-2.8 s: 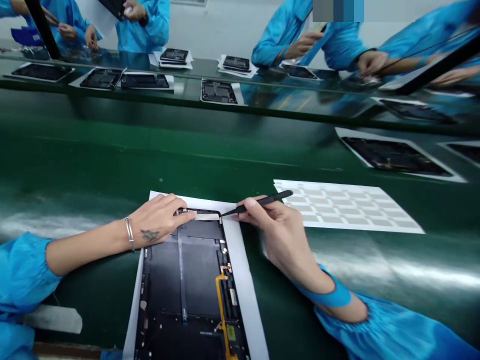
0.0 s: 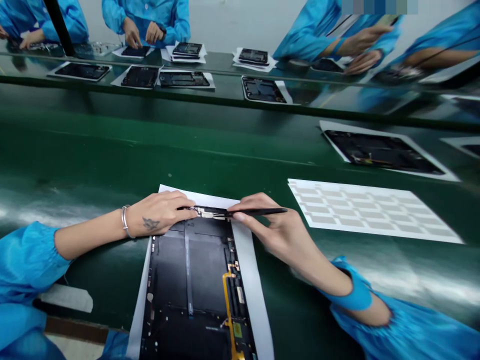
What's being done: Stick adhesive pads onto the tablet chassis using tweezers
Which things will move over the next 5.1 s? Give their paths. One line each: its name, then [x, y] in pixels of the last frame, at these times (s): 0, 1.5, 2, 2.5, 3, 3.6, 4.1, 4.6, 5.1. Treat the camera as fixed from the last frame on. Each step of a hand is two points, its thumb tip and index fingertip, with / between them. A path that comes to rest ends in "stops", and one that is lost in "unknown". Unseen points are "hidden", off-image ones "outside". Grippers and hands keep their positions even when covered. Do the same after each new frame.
black tweezers: [251, 212] [250, 215] [325, 123] [336, 115] [360, 99] [367, 219] outside [436, 299] [424, 289]
black tablet chassis on white liner: [197, 286] [199, 313] [149, 124] [99, 96] [61, 113] stops
black tablet chassis on white liner: [383, 152] [383, 152] [383, 152] [370, 120] [278, 139] [185, 256] [178, 266] stops
white sheet of adhesive pads: [371, 211] [371, 211] [371, 211] [371, 211] [371, 211] [380, 208] [416, 284] [461, 319] [445, 314]
left hand: [178, 214]/[194, 215] [188, 203]/[193, 193] [122, 96]/[122, 119] [141, 100]/[145, 94] [237, 138]/[246, 137] outside/[230, 308] [307, 304]/[328, 279] [317, 328]/[342, 309] [323, 332]/[350, 318]
right hand: [236, 215]/[229, 215] [235, 214]/[223, 206] [321, 128]/[330, 120] [271, 125]/[277, 117] [320, 125]/[311, 110] [357, 218]/[338, 203] outside/[462, 288] [410, 293]/[374, 284] [394, 281]/[367, 283]

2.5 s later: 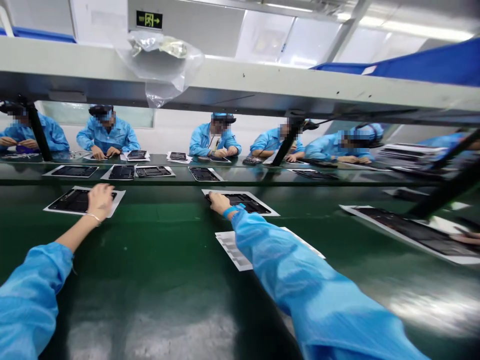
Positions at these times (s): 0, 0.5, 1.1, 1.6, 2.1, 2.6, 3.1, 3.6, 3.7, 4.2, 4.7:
black tweezers: [228, 200] [223, 198] [282, 267] [391, 333] [329, 325] [322, 318] [313, 316] [293, 268] [246, 260] [186, 259] [184, 258]
black tablet chassis on white liner: [84, 201] [53, 215] stops
black tablet chassis on white liner: [241, 203] [195, 221] [156, 342] outside outside outside outside outside outside outside outside
white sheet of adhesive pads: [239, 250] [239, 250] [276, 256] [317, 315] [344, 337] [336, 337] [338, 338] [261, 305] stops
small beige adhesive pad: hidden hidden hidden hidden hidden hidden [291, 347] [265, 287] [226, 282] [178, 287] [179, 285]
left hand: [114, 196]/[117, 191] [181, 217]/[188, 216] outside outside/[289, 337] outside outside outside [196, 305]/[201, 284] [156, 285]/[161, 269] [157, 301]/[163, 293] [156, 298]/[164, 292]
right hand: [205, 203]/[207, 198] [215, 210]/[209, 202] [276, 267]/[263, 257] [369, 324]/[337, 310] [313, 324]/[306, 327] [303, 316]/[304, 328] [295, 316]/[298, 329] [284, 261]/[281, 271] [240, 256]/[238, 263] [176, 257]/[189, 275] [174, 256]/[187, 273]

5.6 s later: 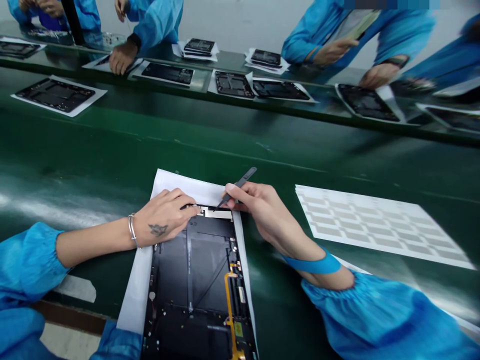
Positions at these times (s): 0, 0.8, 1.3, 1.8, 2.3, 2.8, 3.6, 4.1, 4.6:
black tweezers: [237, 187] [236, 186] [237, 188] [236, 205] [235, 208] [268, 232] [264, 236] [269, 235] [247, 248]
right hand: [222, 183]/[230, 204] [221, 183]/[228, 203] [224, 186]/[228, 202] [220, 204]/[213, 207] [222, 207]/[214, 208] [242, 227]/[233, 222] [241, 229]/[232, 226] [242, 226]/[235, 221] [226, 237]/[220, 230]

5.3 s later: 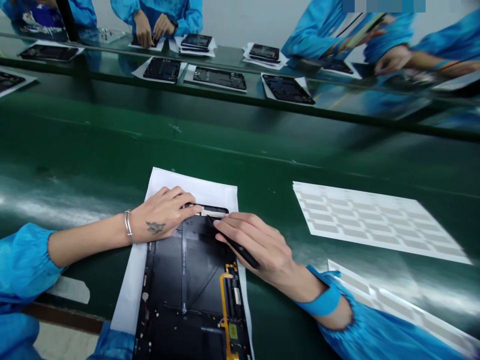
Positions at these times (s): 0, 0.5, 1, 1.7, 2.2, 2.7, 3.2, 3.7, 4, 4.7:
black tweezers: [236, 246] [236, 245] [235, 245] [275, 207] [260, 201] [272, 198] [249, 207] [243, 215] [260, 216] [285, 203]
black tablet chassis on white liner: [193, 286] [193, 286] [193, 285] [202, 284] [203, 291] [197, 291] [194, 283] [194, 285] [193, 283] [204, 287]
left hand: [181, 214]/[198, 211] [179, 215]/[198, 211] [179, 215]/[198, 212] [178, 209]/[196, 208] [188, 208]/[199, 211] [197, 208]/[221, 214] [175, 212]/[201, 221] [179, 215]/[200, 220] [176, 213]/[200, 220] [194, 206]/[202, 206]
right hand: [220, 237]/[208, 230] [220, 237]/[210, 228] [219, 237]/[209, 230] [256, 204]/[246, 208] [245, 198]/[238, 205] [259, 193]/[250, 197] [232, 208]/[222, 213] [224, 217]/[218, 214] [241, 215]/[233, 215] [267, 199]/[255, 202]

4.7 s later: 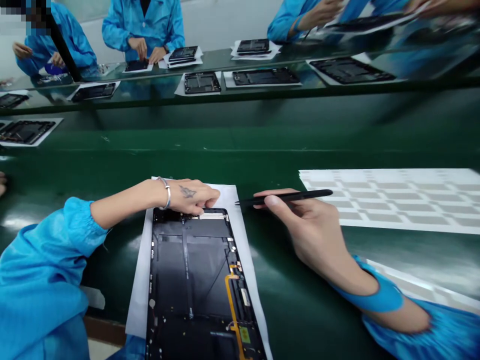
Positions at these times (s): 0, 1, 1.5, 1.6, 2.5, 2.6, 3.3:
black tweezers: [283, 198] [230, 223] [234, 222] [232, 223] [245, 214] [251, 240] [189, 270]
black tablet chassis on white liner: [199, 287] [186, 301] [177, 320] [179, 318] [225, 246] [173, 141] [147, 102]
left hand: [197, 211]/[205, 210] [208, 207]/[218, 205] [192, 203]/[200, 197] [193, 204]/[199, 198] [155, 139]/[153, 144] [129, 113]/[128, 116] [294, 247]/[336, 229]
right hand: [263, 196]/[255, 200] [225, 227]/[208, 219] [225, 225]/[210, 216] [223, 227]/[207, 218] [241, 211]/[231, 199] [233, 229]/[222, 223] [187, 283]/[170, 270]

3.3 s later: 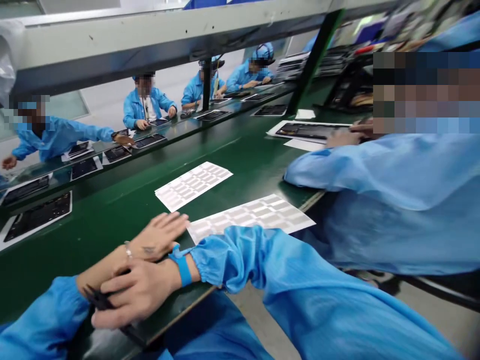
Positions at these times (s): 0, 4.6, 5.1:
left hand: [177, 247]/[185, 225] [173, 237]/[179, 223] [169, 232]/[177, 221]

